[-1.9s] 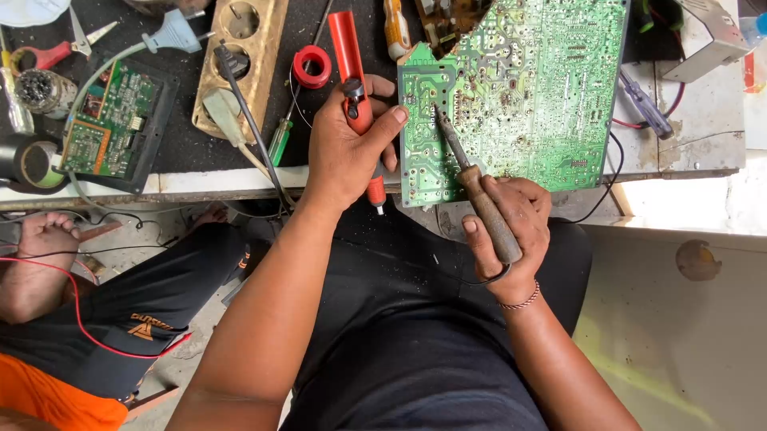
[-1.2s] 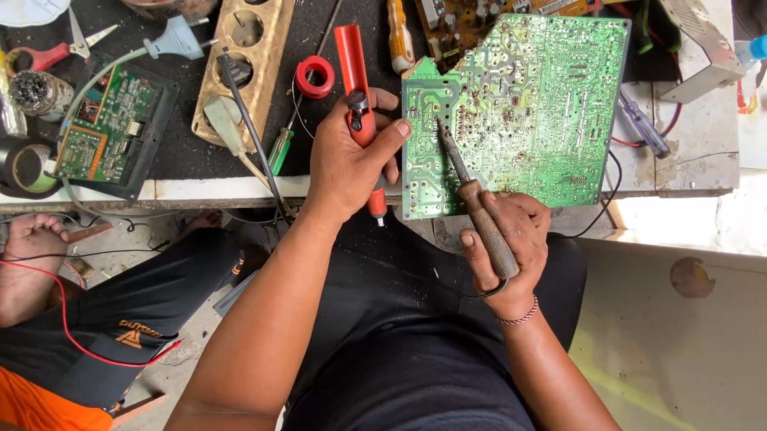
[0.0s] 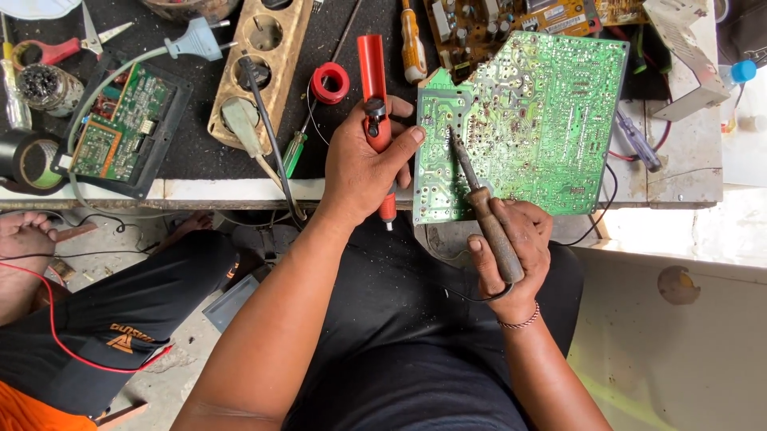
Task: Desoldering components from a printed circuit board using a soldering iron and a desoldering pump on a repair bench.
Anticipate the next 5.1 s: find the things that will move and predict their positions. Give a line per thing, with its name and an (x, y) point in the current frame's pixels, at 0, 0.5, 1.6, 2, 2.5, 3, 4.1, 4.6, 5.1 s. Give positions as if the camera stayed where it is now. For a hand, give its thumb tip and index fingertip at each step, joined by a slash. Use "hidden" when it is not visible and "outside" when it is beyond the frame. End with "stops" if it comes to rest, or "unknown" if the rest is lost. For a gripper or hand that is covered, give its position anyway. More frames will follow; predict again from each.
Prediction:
soldering iron with wooden handle: (483, 205) (482, 204) (509, 188) (509, 190) (506, 190) (505, 191) (500, 196) (497, 199) (489, 202)
right hand: (471, 238)/(496, 203) (469, 237)/(494, 204) (535, 216)/(522, 184) (534, 218)/(522, 187) (530, 220)/(524, 188) (526, 221)/(522, 189) (511, 226)/(517, 196) (503, 229)/(515, 199) (485, 234)/(506, 206)

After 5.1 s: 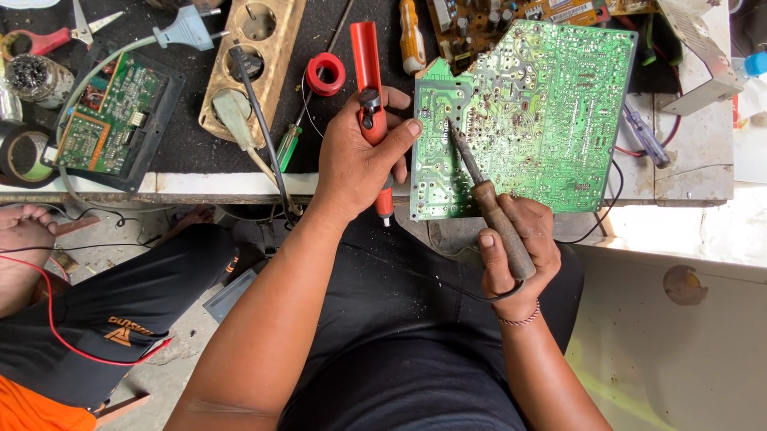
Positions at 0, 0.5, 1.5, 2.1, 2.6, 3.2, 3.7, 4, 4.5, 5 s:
red desoldering pump: (373, 123) (373, 122) (372, 122) (373, 122) (372, 122) (373, 122) (363, 119) (340, 90) (387, 69) (415, 80)
left hand: (415, 127)/(404, 106) (416, 127)/(405, 105) (416, 126)/(405, 105) (415, 127)/(404, 106) (414, 125)/(403, 104) (414, 124)/(406, 109) (397, 110)/(396, 96) (349, 62)/(356, 28) (387, 61)/(380, 12) (431, 79)/(434, 60)

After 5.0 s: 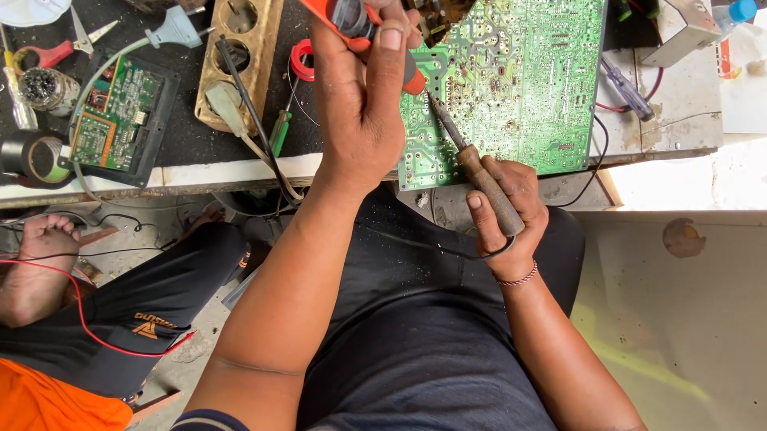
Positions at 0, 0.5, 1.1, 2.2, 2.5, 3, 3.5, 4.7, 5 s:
red desoldering pump: (374, 42) (388, 38) (388, 35) (360, 102) stops
left hand: (388, 39)/(390, 21) (407, 34)/(408, 19) (415, 46)/(400, 1) (399, 89)/(390, 76) stops

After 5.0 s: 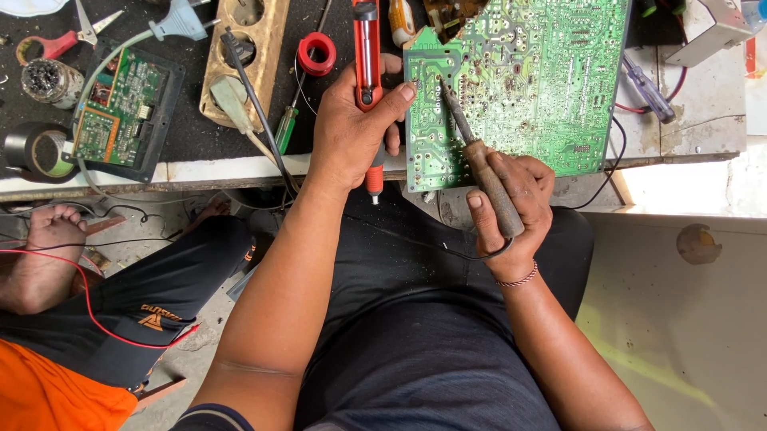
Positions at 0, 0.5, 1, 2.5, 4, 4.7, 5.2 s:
right hand: (474, 195)/(495, 160) (476, 193)/(497, 161) (487, 190)/(506, 154) (506, 184)/(515, 150) (492, 186)/(507, 153) (488, 187)/(505, 153) (485, 188)/(502, 154)

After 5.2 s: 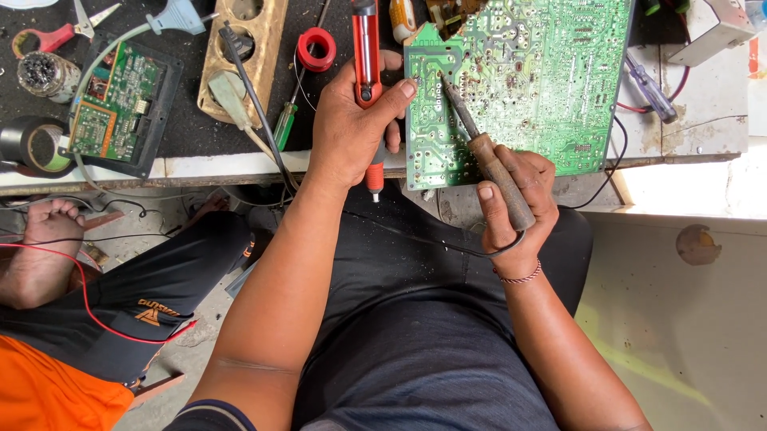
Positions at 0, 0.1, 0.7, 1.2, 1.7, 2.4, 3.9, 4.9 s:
red desoldering pump: (368, 95) (369, 95) (362, 96) (338, 95) (258, 95) (256, 71) (385, 31) (413, 28)
left hand: (412, 84)/(402, 67) (411, 86)/(402, 69) (361, 57)/(388, 53) (324, 50)/(359, 48) (149, 41)/(288, 130) (160, 43)/(244, 21) (393, 4)/outside (439, 13)/(433, 10)

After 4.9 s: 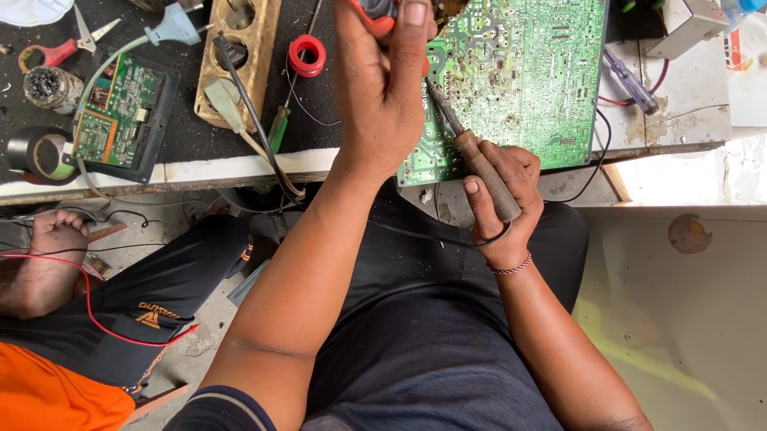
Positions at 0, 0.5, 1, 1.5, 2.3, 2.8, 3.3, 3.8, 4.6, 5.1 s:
soldering iron with wooden handle: (471, 147) (469, 147) (494, 143) (481, 145) (505, 171) (511, 168) (515, 167) (502, 184) (492, 186) (490, 189)
red desoldering pump: (389, 26) (410, 32) (274, 39) (268, 45) (317, 77) (373, 90) (374, 101) (374, 109) stops
left hand: (412, 11)/(408, 9) (440, 32)/(440, 18) (270, 6)/(272, 6) (272, 22)/(268, 7) (341, 62)/(334, 45) (414, 91)/(402, 88) (415, 109)/(402, 74) (417, 120)/(400, 71) (416, 119)/(398, 77) (416, 119)/(399, 89)
right hand: (471, 181)/(489, 147) (471, 179)/(487, 146) (500, 179)/(514, 143) (485, 176)/(492, 146) (510, 202)/(518, 168) (515, 201)/(527, 164) (516, 203)/(532, 164) (511, 214)/(517, 181) (480, 224)/(503, 187) (487, 227)/(502, 189)

